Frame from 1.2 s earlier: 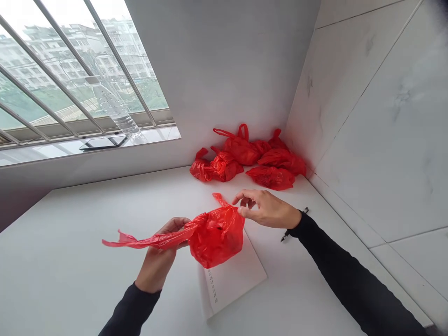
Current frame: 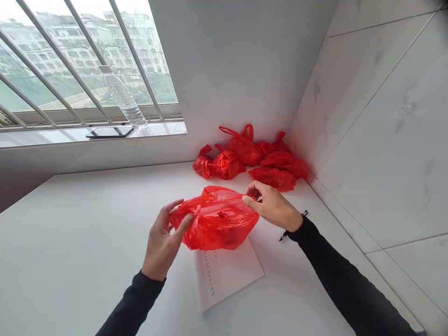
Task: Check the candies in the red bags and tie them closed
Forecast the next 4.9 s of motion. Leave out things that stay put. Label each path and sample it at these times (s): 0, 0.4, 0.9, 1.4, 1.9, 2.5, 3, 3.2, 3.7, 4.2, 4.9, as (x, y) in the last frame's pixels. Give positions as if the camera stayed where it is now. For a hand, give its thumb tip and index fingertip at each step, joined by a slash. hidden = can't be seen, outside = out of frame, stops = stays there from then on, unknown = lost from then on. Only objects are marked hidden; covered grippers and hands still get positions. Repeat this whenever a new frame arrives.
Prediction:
red plastic bag with long handles: (218, 221) (222, 221) (224, 220) (227, 222) (222, 223) (229, 229) stops
left hand: (190, 212)/(185, 202) (184, 215)/(193, 216) (202, 227)/(192, 211) (202, 234)/(196, 213) (204, 233)/(198, 218) (203, 242)/(208, 221) (200, 241)/(206, 222) (199, 241)/(207, 221) (200, 240)/(208, 223) (200, 239)/(207, 220) (200, 240)/(206, 227)

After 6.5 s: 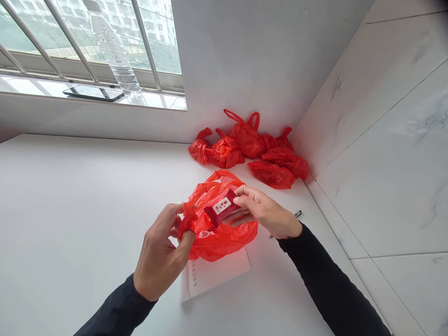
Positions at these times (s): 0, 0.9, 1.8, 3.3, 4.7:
dark red candy with white label: (223, 207) (258, 194) (239, 198) hidden hidden
left hand: (189, 227)/(197, 217) (190, 223)/(192, 222) (189, 225)/(191, 223) (188, 226)/(189, 228) (186, 226)/(195, 218)
right hand: (231, 199)/(234, 202) (244, 192)/(249, 202) (245, 183)/(242, 189) (216, 220)/(210, 213) (222, 208)/(216, 203)

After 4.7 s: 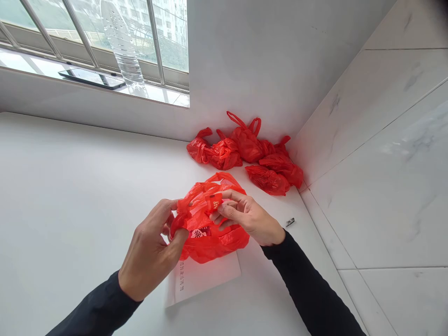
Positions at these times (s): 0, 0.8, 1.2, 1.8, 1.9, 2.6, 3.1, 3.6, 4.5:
red plastic bag with long handles: (211, 222) (211, 223) (211, 223) (211, 223) (211, 223) (212, 222) (218, 219) (222, 216) (209, 225)
small red candy with gold lettering: (214, 203) (212, 213) (212, 208) (213, 209) (213, 209) (192, 221) (196, 217) hidden hidden
left hand: (179, 225)/(189, 218) (181, 225)/(191, 215) (180, 227)/(191, 214) (180, 226)/(191, 214) (181, 226)/(191, 214) (181, 228)/(188, 223) (186, 220)/(190, 218) (183, 214)/(184, 209) (168, 190)/(161, 199)
right hand: (219, 208)/(213, 203) (218, 212)/(216, 199) (219, 205)/(222, 206) (220, 200)/(221, 207) (221, 200)/(221, 207) (226, 216)/(218, 210) (240, 192)/(237, 188) (252, 186)/(250, 174) (244, 254)/(228, 194)

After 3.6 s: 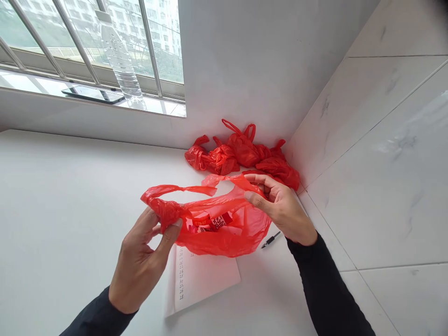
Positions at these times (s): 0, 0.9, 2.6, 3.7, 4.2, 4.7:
red plastic bag with long handles: (218, 222) (205, 232) (190, 234) (203, 228) (198, 271) (198, 287)
left hand: (180, 222)/(182, 218) (165, 200)/(160, 209) (152, 197)/(160, 198) (155, 196)/(168, 202) (204, 219)/(190, 244) (220, 261)/(203, 277)
right hand: (246, 192)/(245, 180) (240, 259)/(223, 201) unknown

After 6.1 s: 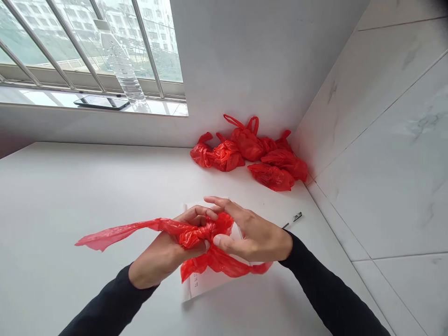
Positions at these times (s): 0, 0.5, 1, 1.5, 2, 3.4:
red plastic bag with long handles: (212, 246) (217, 247) (213, 246) (210, 240) (210, 235) (199, 229)
left hand: (213, 239)/(215, 222) (215, 234)/(221, 224) (203, 222)/(207, 217) (215, 222)/(213, 212) (200, 210)/(209, 203) (186, 200)/(196, 200)
right hand: (219, 237)/(205, 202) (223, 229)/(219, 227) (212, 221)/(217, 228) (219, 213)/(216, 214) (218, 213)/(215, 212) (222, 207)/(223, 212)

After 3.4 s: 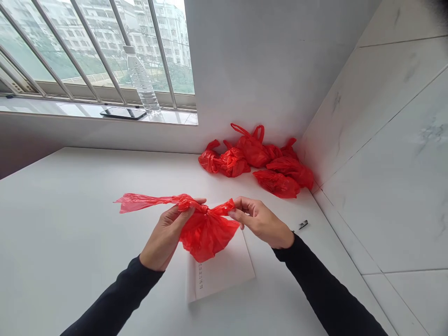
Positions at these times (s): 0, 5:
right hand: (228, 211)/(229, 216) (207, 285)/(214, 304)

